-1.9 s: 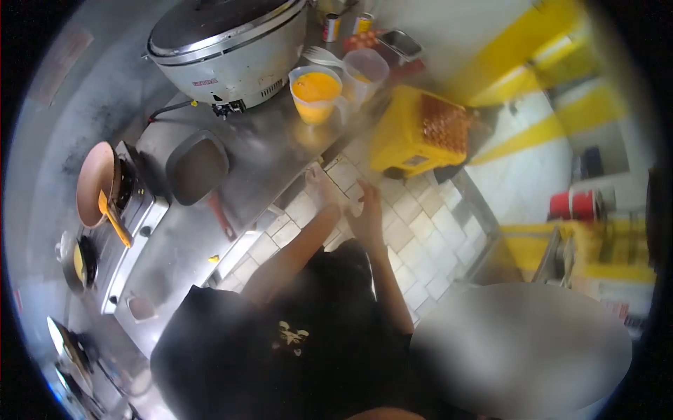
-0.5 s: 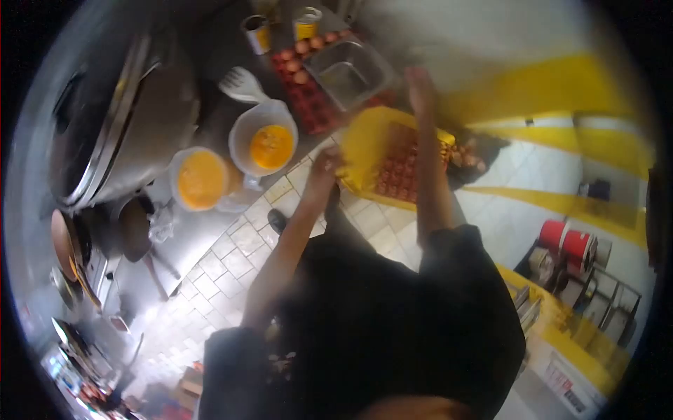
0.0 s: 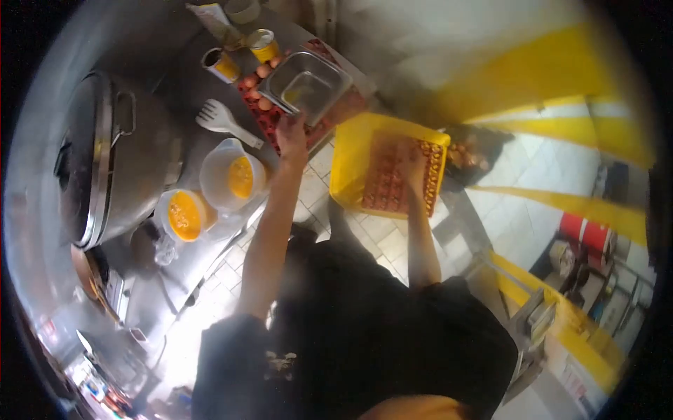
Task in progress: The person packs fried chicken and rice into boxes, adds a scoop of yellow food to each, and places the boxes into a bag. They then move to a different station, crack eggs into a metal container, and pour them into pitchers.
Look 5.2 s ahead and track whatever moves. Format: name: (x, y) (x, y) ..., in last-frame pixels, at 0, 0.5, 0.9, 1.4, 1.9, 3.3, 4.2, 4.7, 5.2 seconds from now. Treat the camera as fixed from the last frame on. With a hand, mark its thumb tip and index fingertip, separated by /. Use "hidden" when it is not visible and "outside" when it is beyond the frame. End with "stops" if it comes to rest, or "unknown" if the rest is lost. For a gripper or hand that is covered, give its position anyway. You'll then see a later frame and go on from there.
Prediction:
square stainless steel container: (305, 86) (304, 187) (319, 171) (387, 170) (441, 166) (436, 168) (430, 168) (409, 168) (360, 194)
brown egg: hidden (306, 47) (368, 88) (446, 172) (492, 168) (472, 170) (441, 137) (481, 153) hidden
left hand: (301, 112)/(300, 116) (292, 220)/(292, 215) (301, 204)/(301, 195) (353, 185)/(352, 185) (412, 179)/(410, 177) (406, 176)/(405, 173) (405, 177)/(405, 166) (381, 186)/(377, 182) (334, 226)/(334, 223)
right hand: (403, 146)/(402, 145) (309, 56)/(306, 47) (373, 84)/(374, 78) (447, 173)/(441, 171) (488, 171)/(483, 169) (471, 172)/(481, 159) (428, 148)/(437, 134) (481, 150)/(484, 148) (459, 162)/(460, 157)

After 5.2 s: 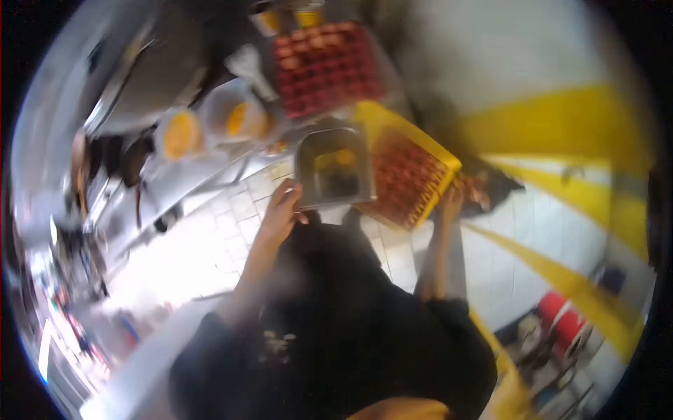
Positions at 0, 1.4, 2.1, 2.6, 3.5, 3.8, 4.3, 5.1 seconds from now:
square stainless steel container: (333, 166) (249, 125) (350, 147) (372, 157) (366, 152) (357, 152) (353, 151) (344, 159)
brown egg: (286, 63) (317, 53) (413, 155) (420, 146) (370, 138) (358, 136) (348, 116) (491, 201)
left hand: (298, 187)/(300, 186) (225, 160)/(231, 158) (314, 166)/(314, 170) (334, 167)/(333, 170) (337, 165)/(337, 168) (333, 164)/(332, 167) (332, 162)/(335, 163) (305, 172)/(306, 176)
right hand: (453, 185)/(457, 181) (319, 53)/(317, 44) (431, 149)/(425, 147) (415, 150)/(427, 138) (364, 151)/(368, 140) (350, 148)/(356, 138) (338, 128)/(350, 108) (502, 198)/(493, 189)

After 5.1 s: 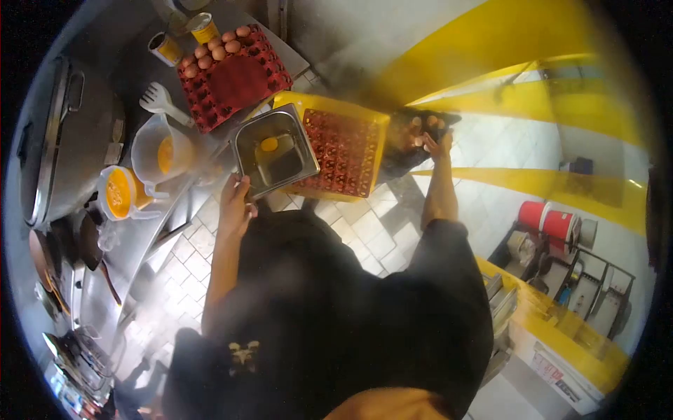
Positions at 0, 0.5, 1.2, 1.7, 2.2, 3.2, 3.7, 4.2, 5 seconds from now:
square stainless steel container: (276, 150) (178, 152) (167, 155) (242, 134) (298, 136) (288, 140) (276, 155) (267, 137) (244, 136)
brown egg: (232, 46) (232, 46) (235, 42) (318, 93) (371, 131) (320, 109) (249, 127) (285, 106) (424, 139)
left hand: (245, 177)/(247, 181) (162, 208)/(166, 197) (160, 206)/(162, 197) (216, 166)/(218, 171) (264, 160)/(265, 165) (269, 168)/(268, 157) (269, 175)/(263, 151) (242, 163)/(244, 164) (213, 176)/(214, 179)
right hand: (442, 133)/(430, 129) (340, 118)/(338, 119) (234, 45)/(225, 39) (329, 83)/(315, 79) (376, 125)/(369, 123) (306, 121)/(309, 97) (245, 141)/(246, 125) (275, 117)/(277, 90) (430, 131)/(426, 131)

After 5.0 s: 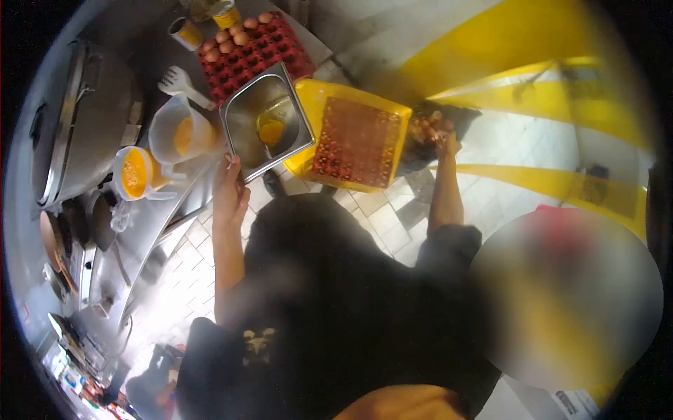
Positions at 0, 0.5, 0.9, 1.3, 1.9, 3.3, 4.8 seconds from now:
square stainless steel container: (267, 122) (164, 135) (178, 132) (210, 123) (298, 122) (306, 127) (167, 143)
brown egg: (241, 38) (241, 38) (239, 38) (297, 64) (358, 108) (292, 94) hidden
left hand: (234, 159)/(235, 162) (173, 177)/(177, 159) (179, 178)/(181, 174) (200, 167)/(204, 165) (271, 155)/(271, 157) (285, 142)/(288, 138) (173, 187)/(180, 166)
right hand: (450, 129)/(446, 129) (277, 49)/(272, 39) (242, 41)/(235, 34) (311, 48)/(296, 47) (369, 101)/(362, 101) (286, 103)/(296, 81) (245, 46)/(240, 37)

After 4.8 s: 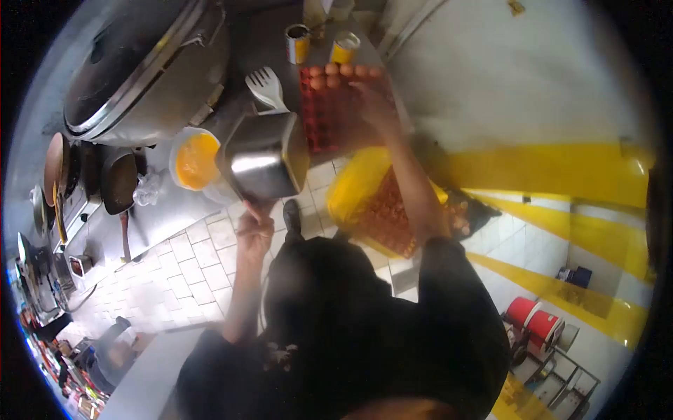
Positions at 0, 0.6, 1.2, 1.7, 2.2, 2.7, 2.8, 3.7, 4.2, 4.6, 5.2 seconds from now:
square stainless steel container: (263, 155) (295, 158) (375, 192) (394, 202) (404, 205) (391, 203) (390, 203) (354, 196) (277, 154) (264, 154) (347, 181)
brown egg: (333, 81) (371, 79) (445, 203) (445, 209) (409, 186) (402, 169) (408, 168) (456, 231) hidden hidden hidden
brown egg: (318, 83) (318, 83) (318, 83) (318, 83) (318, 83) (318, 83) (318, 83) (318, 83) (318, 83) (316, 79) (415, 176)
left hand: (251, 202)/(269, 186) (262, 196)/(271, 191) (345, 211)/(343, 213) (364, 217)/(363, 217) (375, 215)/(374, 215) (365, 210)/(366, 209) (364, 209)/(365, 209) (320, 216)/(320, 218) (253, 199)/(261, 192) (254, 201)/(268, 183) (320, 211)/(319, 209)
right hand: (357, 95)/(356, 84) (353, 85)/(357, 75) (445, 197)/(439, 197) (446, 201)/(447, 198) (404, 199)/(411, 181) (390, 183)/(407, 162) (396, 180)/(412, 158) (453, 225)/(458, 226) (364, 117)/(362, 104) (317, 84)/(310, 77) (423, 169)/(416, 163)

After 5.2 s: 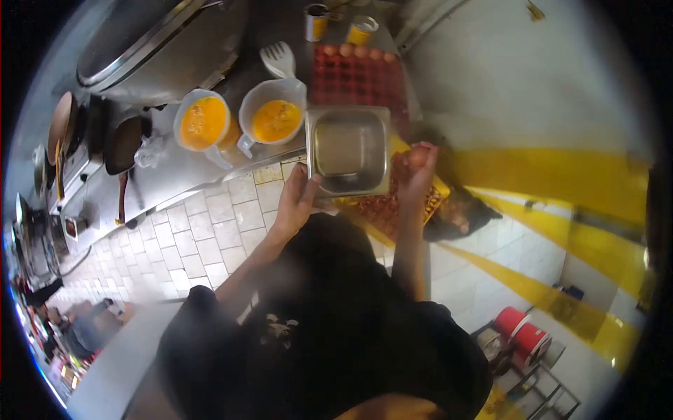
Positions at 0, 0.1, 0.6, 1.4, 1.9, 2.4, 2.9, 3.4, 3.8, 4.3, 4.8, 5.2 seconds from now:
square stainless steel container: (349, 150) (363, 158) (395, 180) (395, 183) (382, 175) (301, 127) (286, 121) (333, 137) (374, 159) (394, 177) (392, 179) (386, 181)
brown egg: (419, 156) (415, 169) (456, 188) (418, 153) (466, 199) hidden hidden hidden hidden hidden hidden hidden
brown egg: (330, 50) (330, 50) (330, 50) (330, 50) (330, 50) (330, 50) (325, 44) (393, 81) (435, 174) (419, 164) (388, 154) (396, 141)
left hand: (318, 178)/(318, 176) (331, 182)/(331, 181) (360, 190)/(359, 190) (366, 188)/(368, 189) (350, 185)/(349, 177) (254, 165)/(262, 157) (260, 167)/(271, 155) (298, 166)/(302, 168) (339, 178)/(339, 178) (361, 185)/(359, 188) stops
right hand: (428, 150)/(421, 143) (428, 162)/(422, 154) (456, 183)/(453, 176) (410, 162)/(425, 143) (456, 190)/(468, 183) (436, 201)/(443, 196) (327, 40)/(326, 35) (394, 79)/(389, 68) (441, 166)/(429, 164) (415, 171)/(428, 153) (379, 163)/(391, 148) (384, 152)/(402, 138)

